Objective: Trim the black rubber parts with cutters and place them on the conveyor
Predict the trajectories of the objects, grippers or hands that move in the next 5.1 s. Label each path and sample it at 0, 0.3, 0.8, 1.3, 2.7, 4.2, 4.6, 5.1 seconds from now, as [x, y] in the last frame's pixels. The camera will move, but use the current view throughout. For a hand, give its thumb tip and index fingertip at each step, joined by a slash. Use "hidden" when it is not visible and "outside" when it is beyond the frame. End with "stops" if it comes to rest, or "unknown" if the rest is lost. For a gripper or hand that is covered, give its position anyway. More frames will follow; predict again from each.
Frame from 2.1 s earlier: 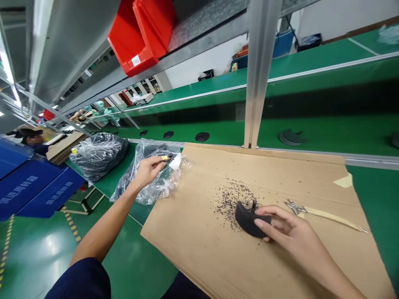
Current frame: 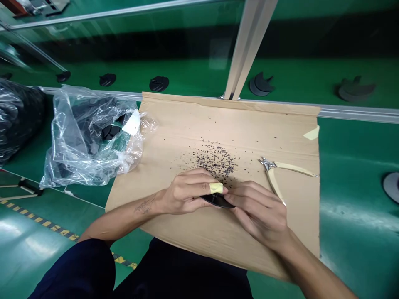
cream-handled cutters: [271, 166] [271, 166] [271, 166] [274, 169] [238, 186] [242, 185] [237, 188] [240, 188]
curved black rubber part: [217, 197] [216, 198] [217, 188] [209, 178] [210, 181] [206, 182] [212, 196] [214, 197]
flat black oval piece: [217, 202] [216, 202] [217, 191] [210, 182] [208, 183] [205, 186] [212, 200] [213, 200]
left hand: [221, 200]/[228, 192] [222, 207]/[229, 189] [207, 177]/[219, 173] [213, 184]/[220, 172] [215, 188]/[222, 175] [213, 188]/[222, 176] [215, 194]/[224, 189] [215, 196]/[225, 190]
right hand: [230, 198]/[223, 201] [231, 200]/[223, 203] [228, 195]/[226, 196] [269, 177]/[278, 161] [232, 191]/[234, 174] [235, 186]/[237, 172] [223, 190]/[226, 180] [224, 192]/[227, 184]

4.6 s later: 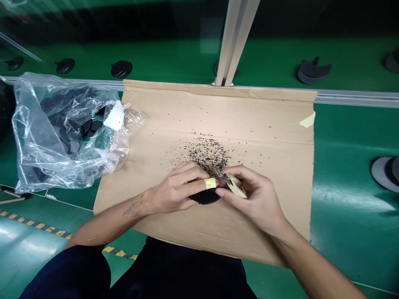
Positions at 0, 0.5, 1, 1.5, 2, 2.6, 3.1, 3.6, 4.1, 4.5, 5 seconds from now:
cream-handled cutters: [231, 183] [235, 183] [244, 174] [229, 203] [233, 180] [231, 183] [232, 185] [237, 176] [267, 153] [274, 154] [273, 158]
curved black rubber part: [206, 193] [207, 193] [202, 179] [212, 187] [211, 187] [213, 190] [213, 190] [215, 188] [208, 157] [177, 27] [148, 53]
curved black rubber part: [217, 68] [217, 68] [217, 68] [217, 68] [217, 68] [217, 68] [217, 68] [217, 68] [217, 68] [217, 68] [214, 51]
flat black oval piece: [205, 197] [207, 197] [202, 183] [210, 187] [207, 183] [207, 186] [208, 187] [210, 187] [186, 156] [176, 60] hidden
left hand: [209, 190]/[218, 184] [209, 191]/[218, 185] [203, 182]/[208, 174] [207, 182]/[219, 175] [203, 177]/[219, 169] [203, 183]/[217, 176] [204, 184]/[219, 176] [205, 184]/[224, 173] [167, 130]/[198, 146] [175, 64]/[175, 53] [211, 47]/[208, 39]
right hand: [216, 186]/[220, 175] [217, 188]/[221, 179] [230, 176]/[230, 167] [223, 195]/[219, 189] [232, 178]/[231, 170] [237, 175]/[232, 171] [236, 176]/[230, 176] [246, 167]/[239, 165] [262, 154]/[270, 148] [279, 153]/[273, 149] [267, 153]/[267, 148]

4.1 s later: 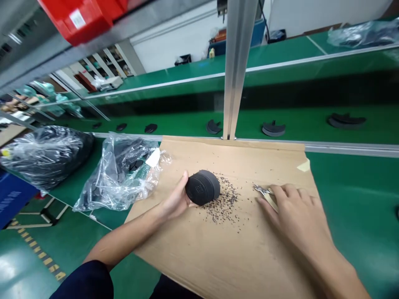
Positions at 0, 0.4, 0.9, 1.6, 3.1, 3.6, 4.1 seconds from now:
curved black rubber part: [211, 184] [198, 124] [183, 133] stops
curved black rubber part: [214, 127] [214, 127] [214, 130] [232, 204] [233, 213] [231, 216] [221, 217]
flat black oval piece: [199, 189] [195, 127] hidden hidden hidden hidden hidden
left hand: [187, 170]/[208, 183] [194, 129]/[195, 123] [217, 120]/[215, 116] [157, 158]/[159, 167] [224, 208]/[234, 194] [223, 215]/[237, 202] [226, 225]/[231, 206]
right hand: [261, 193]/[270, 189] [277, 194]/[273, 190] [265, 193]/[266, 189] [234, 208]/[235, 206] [230, 215]/[234, 221] [230, 209]/[241, 228] [230, 223]/[223, 219]

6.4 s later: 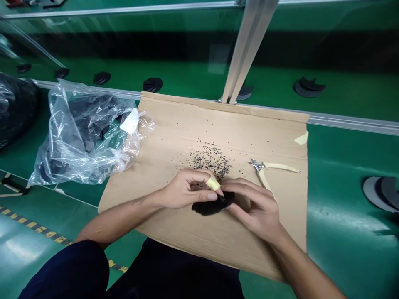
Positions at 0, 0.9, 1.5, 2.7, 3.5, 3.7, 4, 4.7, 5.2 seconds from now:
cream-handled cutters: [261, 167] [262, 168] [241, 181] [240, 181] [244, 182] [230, 205] [247, 203] [238, 186] [238, 189]
curved black rubber part: [216, 199] [212, 183] [208, 179] [210, 185] [215, 186] [216, 187] [215, 186] [218, 191] [218, 192]
flat black oval piece: [212, 205] [215, 188] [207, 181] [209, 187] [215, 189] [214, 188] [212, 185] [213, 186] [214, 189]
left hand: [219, 196]/[223, 195] [220, 192]/[225, 180] [216, 185]/[220, 173] [218, 190]/[230, 174] [215, 186]/[222, 180] [216, 188]/[221, 182] [212, 183]/[221, 178] [210, 184]/[222, 180] [213, 190]/[221, 183]
right hand: [223, 199]/[221, 192] [255, 181]/[263, 161] [238, 189]/[236, 169] [239, 179]/[240, 168] [233, 185]/[236, 174] [232, 192]/[227, 189] [237, 194]/[235, 184] [240, 179]/[238, 175] [242, 180]/[237, 178]

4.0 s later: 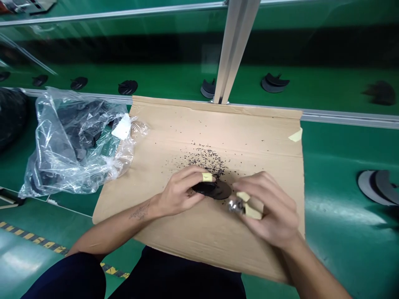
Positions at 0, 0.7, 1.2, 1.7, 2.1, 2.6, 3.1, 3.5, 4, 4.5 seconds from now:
cream-handled cutters: [242, 205] [233, 187] [234, 190] [235, 182] [244, 168] [260, 166] stops
curved black rubber part: [211, 189] [213, 194] [214, 195] [207, 190] [205, 179] [166, 57] [157, 78] stops
curved black rubber part: [208, 89] [208, 89] [208, 89] [208, 89] [208, 89] [208, 89] [214, 78] [233, 148] [228, 180] [225, 183]
flat black oval piece: [207, 188] [208, 189] [208, 191] [207, 192] [202, 179] [166, 73] hidden hidden hidden hidden
left hand: [207, 186]/[216, 180] [205, 187]/[216, 182] [209, 193]/[215, 185] [209, 194]/[227, 178] [198, 170]/[211, 173] [170, 76]/[172, 69] [202, 74]/[197, 71] [210, 131]/[204, 117] [117, 123]/[120, 122] [118, 133]/[116, 129]
right hand: [232, 196]/[229, 186] [235, 180]/[232, 176] [237, 181]/[232, 179] [242, 174]/[238, 174] [243, 171]/[246, 163] [261, 163]/[260, 161] [257, 164]/[260, 161] [239, 178]/[240, 149] [229, 180]/[226, 176] [228, 181]/[224, 180]

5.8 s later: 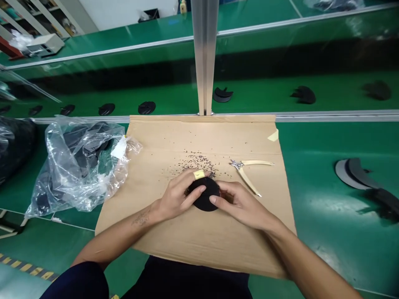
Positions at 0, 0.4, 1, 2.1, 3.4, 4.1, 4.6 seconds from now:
cream-handled cutters: [241, 166] [241, 166] [241, 166] [241, 166] [231, 165] [217, 183] [217, 186]
curved black rubber part: [209, 189] [207, 190] [202, 195] [202, 199] [194, 181] [194, 183] [194, 184]
flat black oval piece: [205, 195] [205, 196] [202, 198] [200, 202] [198, 184] [193, 185] [193, 186]
left hand: [204, 186]/[210, 173] [204, 189]/[211, 176] [204, 197]/[215, 181] [199, 195]/[207, 193] [200, 184]/[203, 173] [202, 189]/[204, 179] [202, 190]/[203, 181]
right hand: [207, 193]/[208, 200] [208, 192]/[211, 202] [212, 196]/[204, 193] [208, 197]/[201, 195] [237, 174]/[231, 160] [217, 190]/[213, 175] [214, 193]/[212, 177]

